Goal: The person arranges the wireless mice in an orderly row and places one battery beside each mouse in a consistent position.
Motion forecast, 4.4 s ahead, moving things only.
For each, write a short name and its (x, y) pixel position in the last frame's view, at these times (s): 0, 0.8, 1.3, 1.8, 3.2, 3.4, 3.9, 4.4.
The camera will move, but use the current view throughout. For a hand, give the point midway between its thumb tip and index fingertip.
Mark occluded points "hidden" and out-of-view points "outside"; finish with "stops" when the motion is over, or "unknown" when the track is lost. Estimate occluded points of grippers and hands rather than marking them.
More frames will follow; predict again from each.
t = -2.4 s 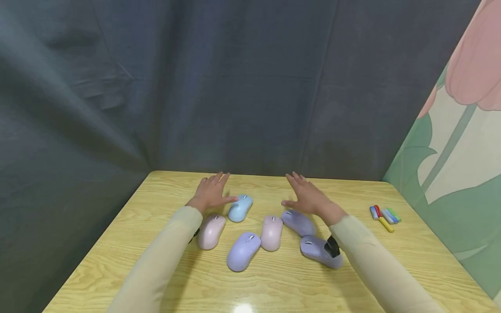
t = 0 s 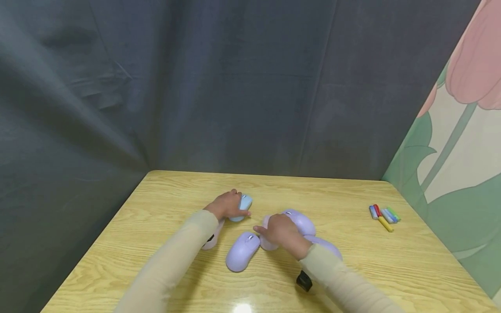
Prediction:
light blue wireless mouse: (241, 208) (241, 207) (239, 205) (234, 201) (228, 203) stops
pink wireless mouse: (270, 233) (269, 234) (269, 234) (269, 235) (270, 236) (269, 233) (268, 215) (267, 205)
left hand: (251, 205) (250, 205) (247, 204) (243, 200) (239, 205) stops
right hand: (270, 231) (269, 233) (270, 235) (270, 236) (270, 237) (271, 234) (270, 215) (268, 203)

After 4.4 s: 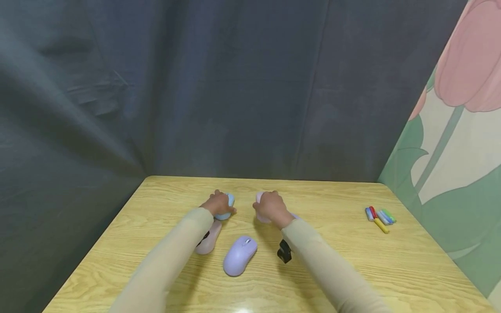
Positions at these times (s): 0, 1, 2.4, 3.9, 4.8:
right hand: (264, 206) (264, 205) (263, 207) (263, 205) (282, 193)

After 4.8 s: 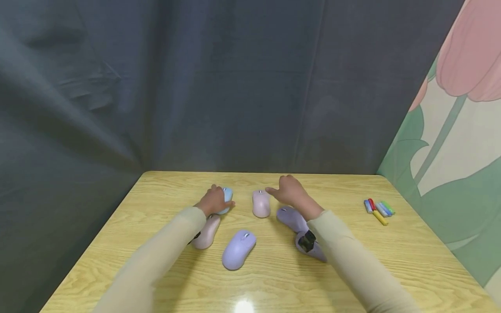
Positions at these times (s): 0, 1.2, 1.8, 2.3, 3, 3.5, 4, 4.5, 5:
purple wireless mouse: (293, 219) (293, 219) (293, 219) (293, 219) (293, 219) (296, 215) (299, 204) stops
right hand: (280, 187) (298, 207) (299, 214) (295, 217) (293, 217) (297, 210) (303, 197) stops

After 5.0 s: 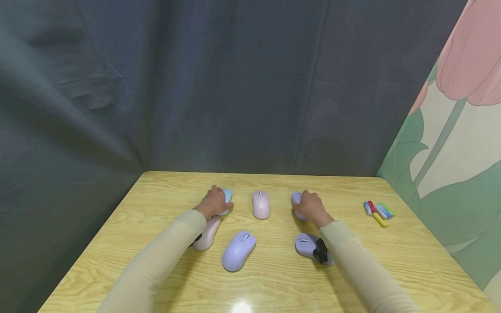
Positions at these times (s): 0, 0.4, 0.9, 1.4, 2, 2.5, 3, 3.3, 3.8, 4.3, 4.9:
left hand: (232, 199) (232, 199) (232, 199) (232, 199) (232, 198) (231, 197) (230, 196) (227, 194) (222, 206) (219, 223) (217, 225)

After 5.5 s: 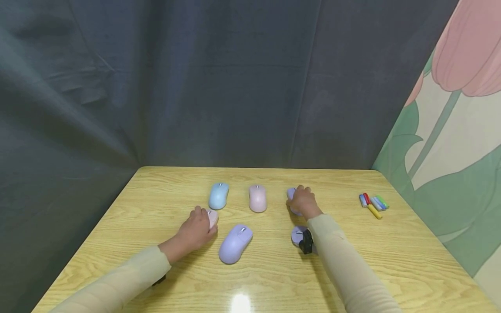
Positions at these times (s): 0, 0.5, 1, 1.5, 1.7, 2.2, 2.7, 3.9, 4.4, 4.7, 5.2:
right hand: (301, 196) (300, 195) (300, 195) (300, 195) (300, 194) (296, 191) (279, 198) (242, 242) (239, 241) (241, 239) (240, 237)

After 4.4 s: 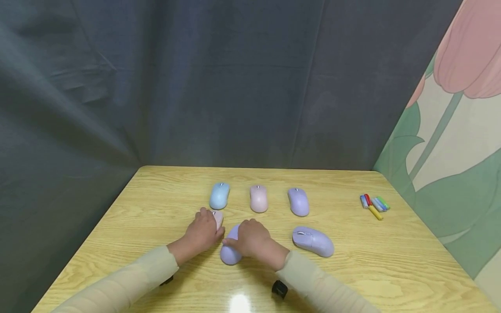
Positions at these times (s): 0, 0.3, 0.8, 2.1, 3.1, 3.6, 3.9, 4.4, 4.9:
purple wireless mouse: (236, 244) (238, 245) (242, 244) (247, 238) (260, 233) stops
right hand: (240, 241) (242, 239) (241, 237) (249, 232) (263, 226) stops

